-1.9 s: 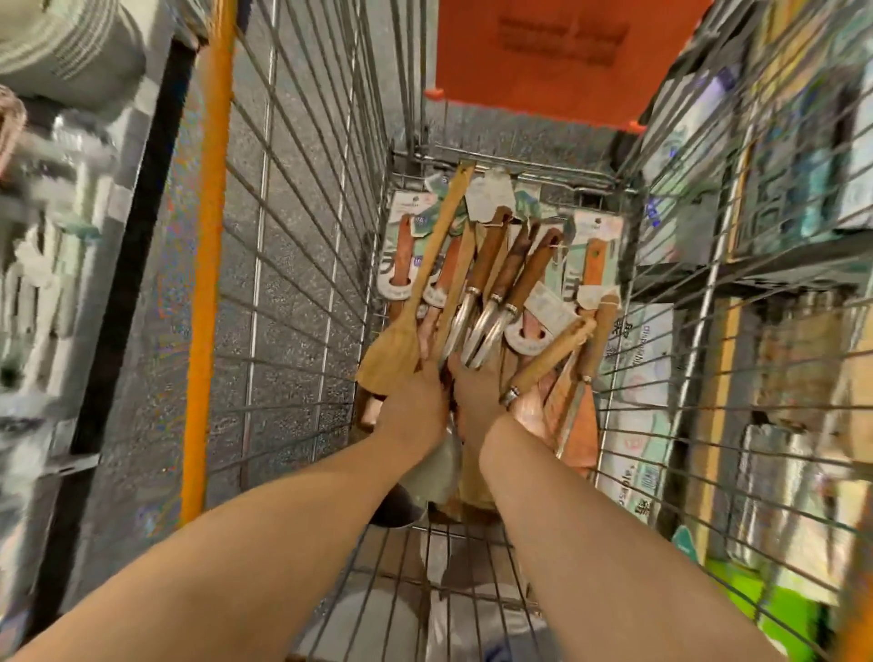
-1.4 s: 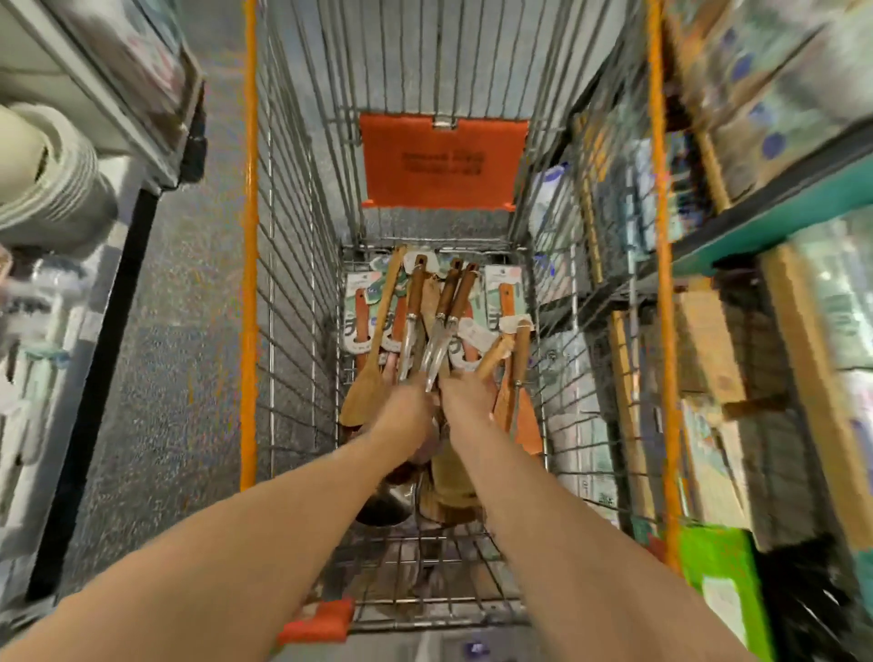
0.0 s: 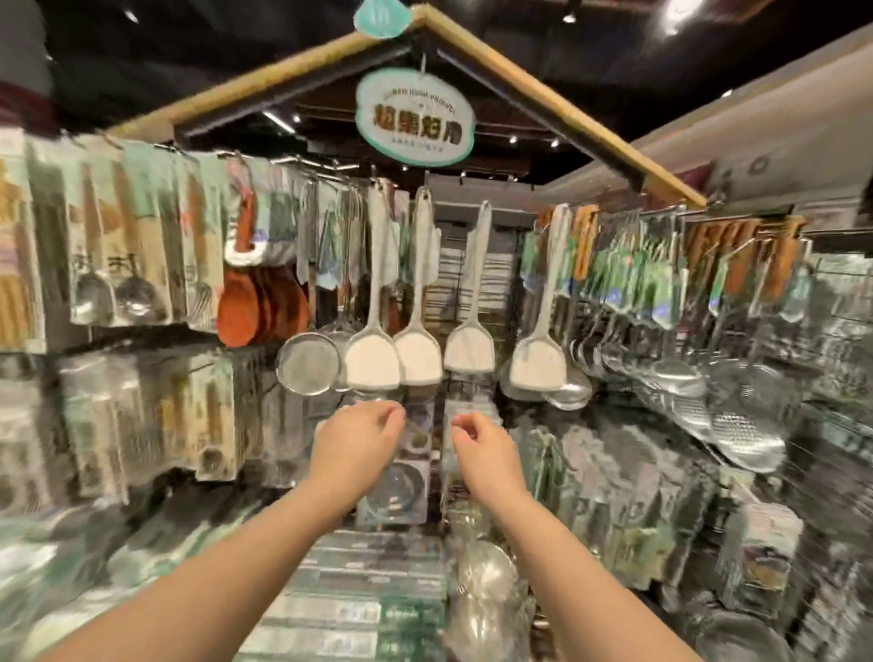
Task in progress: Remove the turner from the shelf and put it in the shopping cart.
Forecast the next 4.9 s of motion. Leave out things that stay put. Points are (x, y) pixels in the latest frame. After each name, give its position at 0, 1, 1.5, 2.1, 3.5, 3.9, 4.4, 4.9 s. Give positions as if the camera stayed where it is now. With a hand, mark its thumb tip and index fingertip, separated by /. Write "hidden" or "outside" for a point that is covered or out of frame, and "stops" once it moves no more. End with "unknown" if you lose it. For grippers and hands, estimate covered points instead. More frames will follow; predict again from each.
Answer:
white silicone turner: (374, 321) (375, 322) (374, 329) (371, 329) (407, 318) (411, 306) (401, 297) (394, 294)
white silicone turner: (417, 317) (417, 317) (417, 317) (417, 317) (420, 324) (423, 308) (413, 299) (409, 301)
left hand: (400, 407)/(403, 417) (379, 273)/(372, 271) (382, 273)/(386, 282) (381, 260)/(386, 268) (413, 301)/(424, 306) (416, 297)/(423, 307) (405, 295)/(418, 311) (402, 285)/(410, 300)
right hand: (454, 424)/(447, 421) (393, 163)/(395, 182) (364, 156)/(375, 190) (373, 130)/(368, 154) (420, 267)/(406, 272) (426, 266)/(410, 248) (426, 162)/(420, 194) (422, 159)/(433, 188)

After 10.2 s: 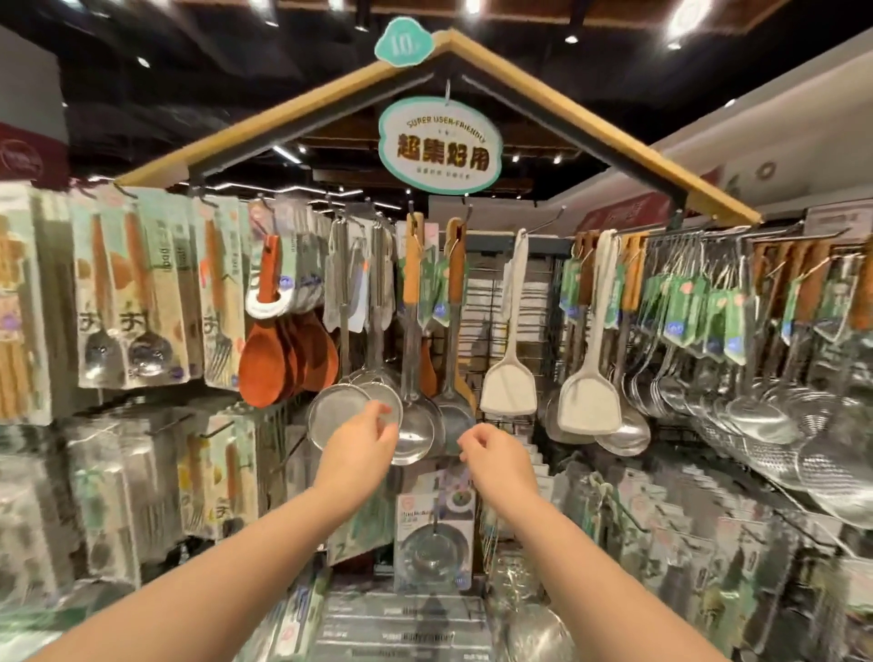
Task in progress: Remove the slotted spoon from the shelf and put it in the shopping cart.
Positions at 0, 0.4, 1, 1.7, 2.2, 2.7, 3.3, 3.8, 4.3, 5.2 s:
bunch of wooden-handled steel ladles: (412, 348) (412, 348) (413, 339) (426, 359) (425, 366) (426, 374) outside hidden hidden hidden
left hand: (391, 414)/(390, 400) (419, 359)/(396, 322) (420, 352)/(420, 352) (448, 360)/(432, 359) (443, 351)/(423, 358) (452, 344)/(427, 339) (388, 592)/(410, 626) unknown
right hand: (468, 431)/(455, 445) (431, 368)/(431, 360) (406, 369)/(417, 354) (425, 383)/(420, 386) unknown

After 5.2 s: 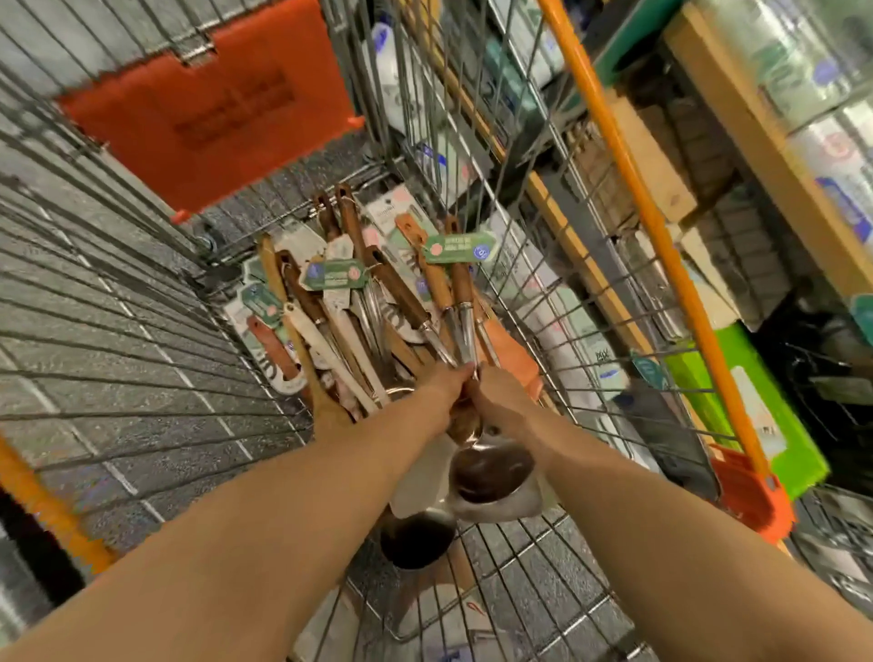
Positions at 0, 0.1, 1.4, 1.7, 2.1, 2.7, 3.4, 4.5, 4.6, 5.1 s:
bunch of wooden-handled steel ladles: (471, 375) (476, 373) (455, 353) stops
left hand: (474, 365)/(472, 373) (478, 365)/(471, 366) (505, 606)/(501, 537) outside unknown
right hand: (471, 376)/(470, 382) (472, 375)/(471, 384) (553, 590)/(547, 569) outside unknown

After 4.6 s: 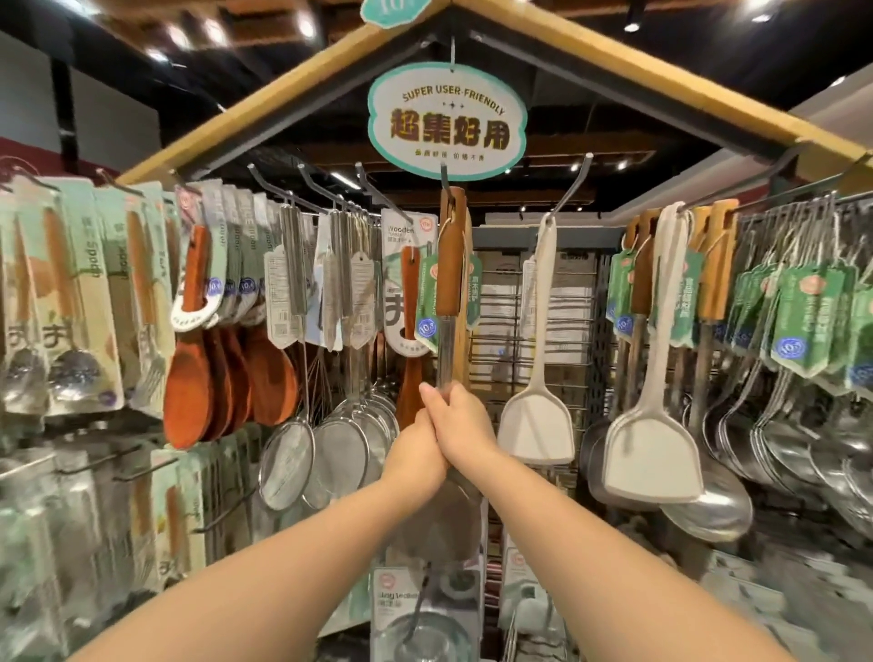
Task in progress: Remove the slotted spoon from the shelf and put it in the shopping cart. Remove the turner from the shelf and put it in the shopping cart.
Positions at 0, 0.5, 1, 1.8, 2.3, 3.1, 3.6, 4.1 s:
wooden-handled steel turners: (446, 375) (427, 392) hidden hidden hidden hidden hidden hidden
left hand: (446, 419)/(440, 405) (425, 457)/(436, 424) unknown
right hand: (424, 383)/(429, 398) (384, 384)/(404, 430) unknown

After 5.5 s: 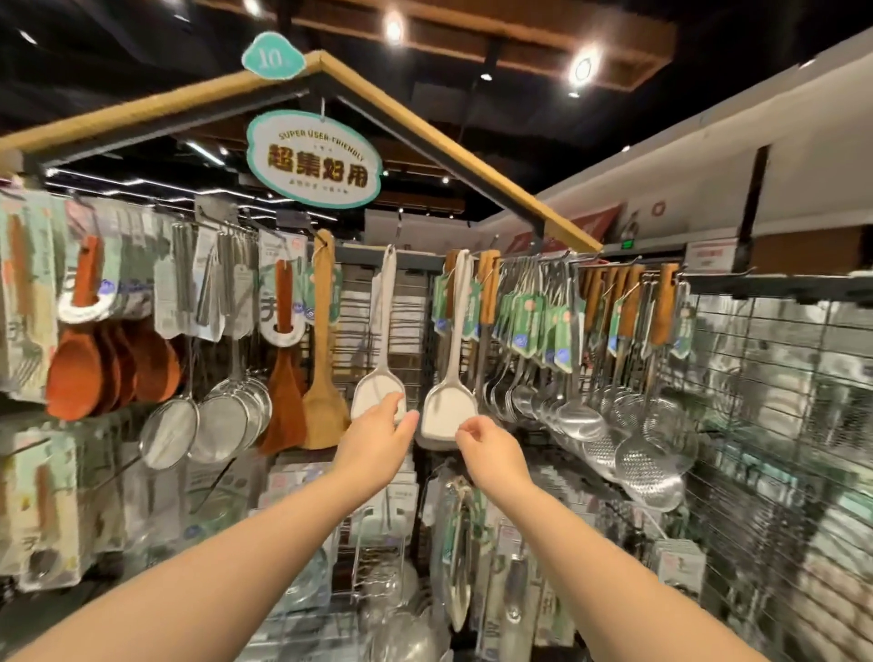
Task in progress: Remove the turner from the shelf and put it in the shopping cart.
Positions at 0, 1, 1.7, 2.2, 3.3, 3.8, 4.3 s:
white silicone turner with green tag: (454, 366) (453, 373) (469, 379) (467, 374) (491, 404) (453, 405) (400, 385)
left hand: (414, 405)/(403, 385) (446, 317)/(428, 296) (479, 262)/(463, 241) (464, 262)/(456, 244) (497, 236)/(490, 243) (490, 223)/(481, 245) (424, 230)/(429, 241)
right hand: (462, 429)/(458, 428) (429, 336)/(443, 342) (459, 331)/(449, 330) (452, 340)/(448, 340) (479, 337)/(484, 353) (449, 339)/(444, 355) (453, 286)/(461, 290)

